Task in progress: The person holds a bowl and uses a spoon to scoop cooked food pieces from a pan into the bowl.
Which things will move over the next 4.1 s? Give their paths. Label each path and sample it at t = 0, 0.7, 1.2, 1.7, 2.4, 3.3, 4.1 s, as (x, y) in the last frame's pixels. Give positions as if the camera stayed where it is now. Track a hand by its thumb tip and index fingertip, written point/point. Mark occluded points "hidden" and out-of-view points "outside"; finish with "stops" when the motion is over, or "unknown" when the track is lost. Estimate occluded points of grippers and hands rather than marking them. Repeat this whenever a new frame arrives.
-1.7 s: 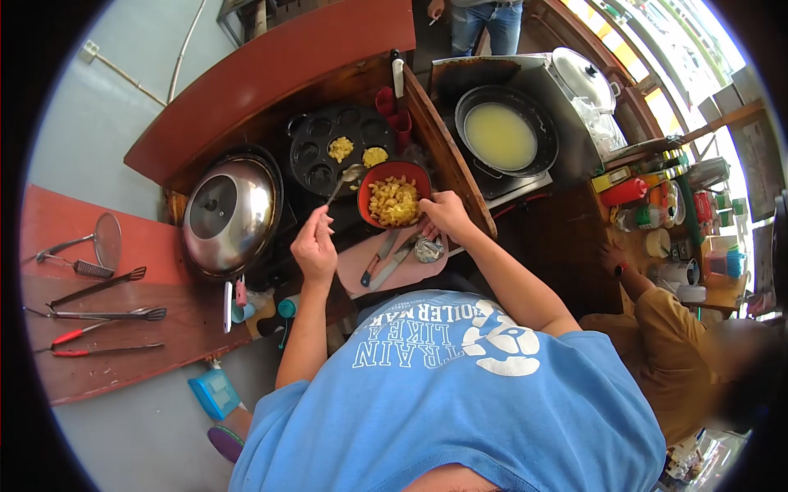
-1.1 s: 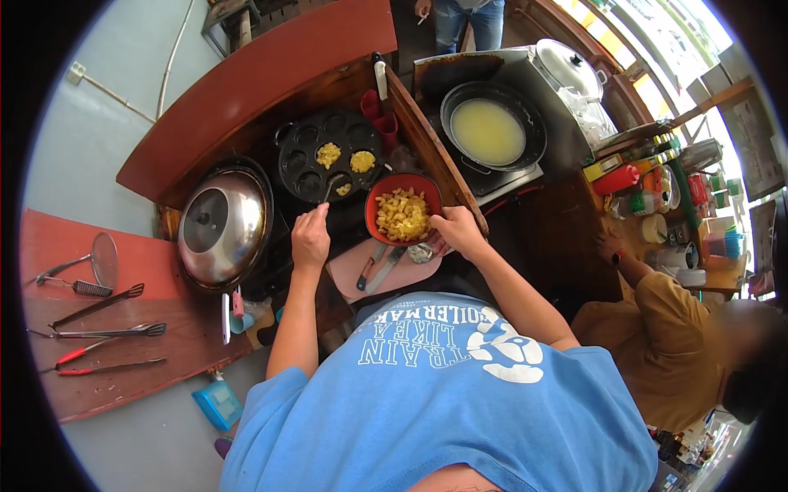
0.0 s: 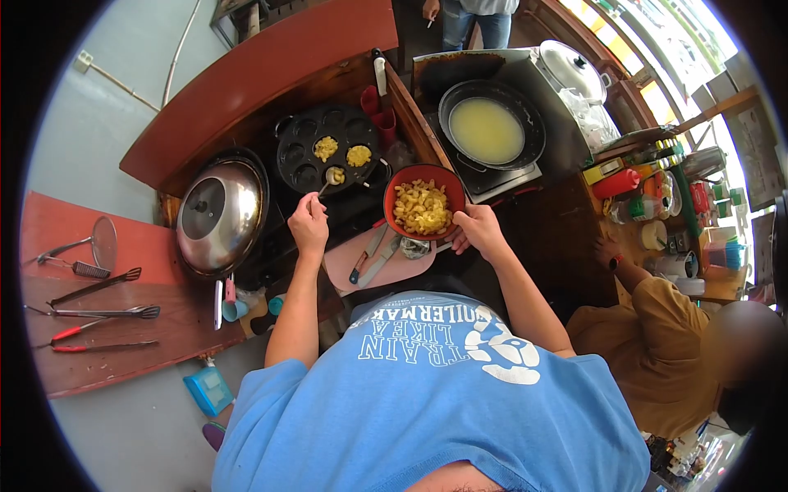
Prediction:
red bowl: (424, 202) (422, 204) (421, 204) (421, 204) (420, 204) (392, 196) (408, 200)
metal spoon: (326, 184) (320, 186) (321, 189) (336, 184) (339, 186) (332, 186) (316, 155)
left hand: (316, 194)/(317, 191) (314, 183)/(315, 188) (306, 179)/(311, 189) (338, 184)/(333, 187) (349, 189)/(342, 187) (311, 196)/(319, 192) (303, 152)/(304, 155)
right hand: (456, 214)/(449, 218) (456, 215)/(449, 220) (455, 214)/(448, 220) (454, 213)/(449, 220) (452, 213)/(448, 220) (419, 202)/(423, 213) (437, 211)/(435, 219)

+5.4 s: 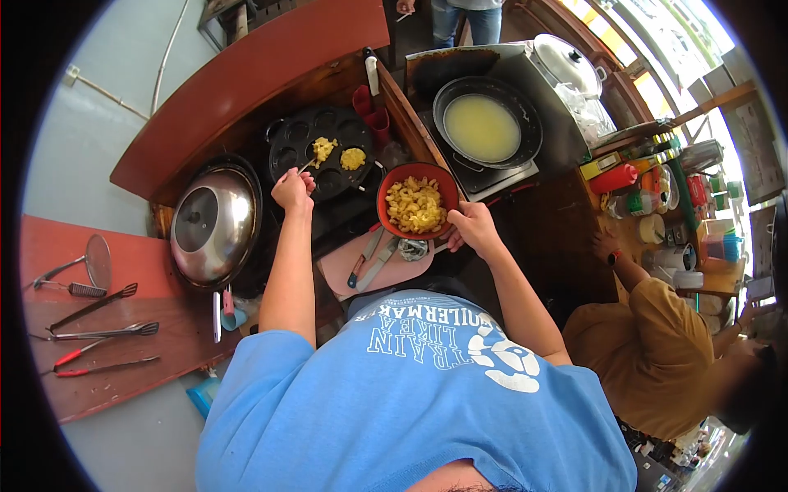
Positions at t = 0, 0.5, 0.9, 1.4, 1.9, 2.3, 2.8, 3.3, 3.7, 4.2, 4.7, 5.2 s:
metal spoon: (309, 164) (295, 155) (304, 156) (307, 159) (299, 165) (305, 177) (329, 156) (336, 158) (334, 149) (338, 150) (332, 162) (332, 167)
left hand: (294, 164)/(298, 164) (282, 162)/(287, 158) (296, 165)/(295, 160) (293, 164)/(296, 161) (282, 168)/(287, 166) (284, 179)/(291, 179) (318, 167)/(318, 159) (335, 165)/(337, 157) (322, 138)/(322, 139) (334, 145)/(335, 142) (315, 154)/(320, 157) (313, 164)/(318, 165)

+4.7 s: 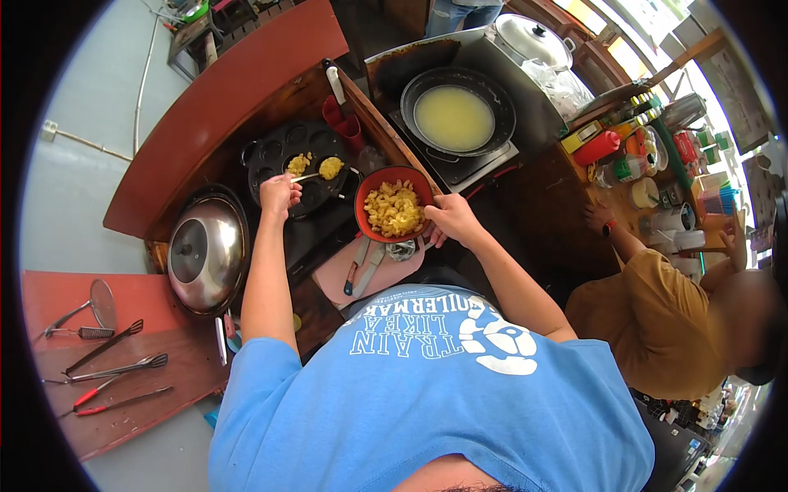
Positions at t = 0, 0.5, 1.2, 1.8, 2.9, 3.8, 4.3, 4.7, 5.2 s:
metal spoon: (308, 176) (309, 181) (307, 180) (308, 148) (291, 174) (296, 171) (298, 171) (282, 172) (286, 185)
left hand: (290, 171)/(296, 173) (290, 181)/(295, 181) (284, 183)/(290, 184) (297, 141)/(297, 140) (282, 181)/(282, 176) (292, 178)/(292, 173) (289, 182)/(288, 177) (270, 179)/(271, 177) (279, 190)/(280, 188)

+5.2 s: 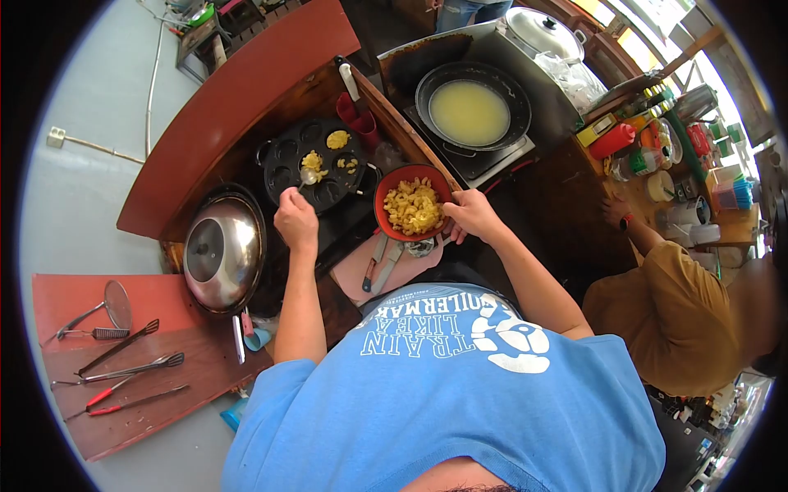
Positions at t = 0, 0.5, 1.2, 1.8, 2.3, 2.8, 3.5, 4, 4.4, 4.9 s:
metal spoon: (303, 182) (299, 177) (295, 168) (294, 178) (302, 180) (297, 183) (295, 185) (295, 171) (299, 168) (299, 178)
left hand: (296, 187)/(296, 186) (286, 186)/(287, 183) (278, 179)/(283, 175) (268, 195)/(276, 191) (281, 184)/(289, 189) (283, 188)/(289, 189) (283, 192)/(285, 191) (284, 178)/(286, 177) (295, 178)/(297, 171) (287, 182)/(290, 181)

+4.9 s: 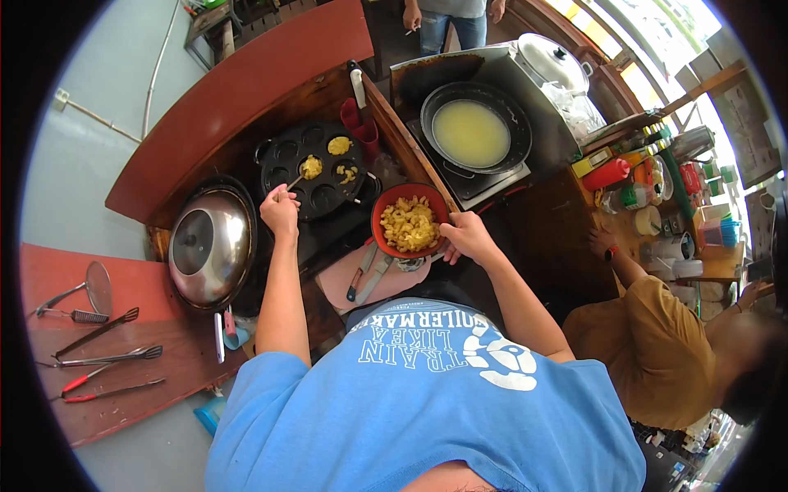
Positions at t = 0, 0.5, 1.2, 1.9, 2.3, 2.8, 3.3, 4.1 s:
left hand: (284, 182)/(287, 181) (292, 180)/(295, 178) (299, 177)/(303, 178) (305, 180)/(304, 193) (311, 179)/(308, 192) stops

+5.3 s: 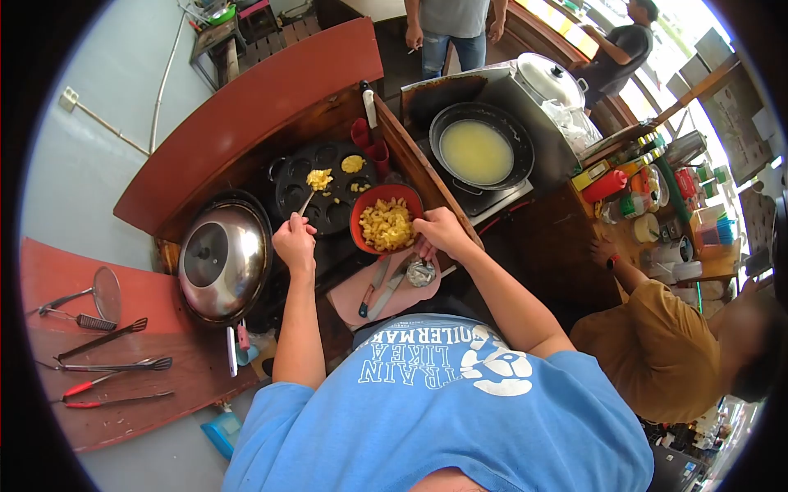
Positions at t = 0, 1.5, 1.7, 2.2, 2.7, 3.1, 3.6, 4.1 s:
red bowl: (387, 220) (415, 217) (430, 224) (474, 248) (449, 237) (414, 240) (429, 243) (444, 252)
metal spoon: (308, 199) (391, 213) (404, 221) (404, 221) (404, 221) (392, 222) (341, 159) (332, 164)
left hand: (295, 210)/(308, 218) (348, 222)/(359, 240) (359, 255)/(350, 265) (374, 255)/(364, 266) (415, 273)/(394, 254) (374, 232)/(370, 225) (338, 158)/(338, 154) (318, 150)/(317, 152)
right hand: (417, 221)/(416, 230) (448, 231)/(441, 237) (466, 236)/(456, 240) (508, 260)/(498, 263) (485, 245)/(475, 250) (450, 247)/(443, 251) (462, 256)/(457, 263) (474, 269)/(465, 268)

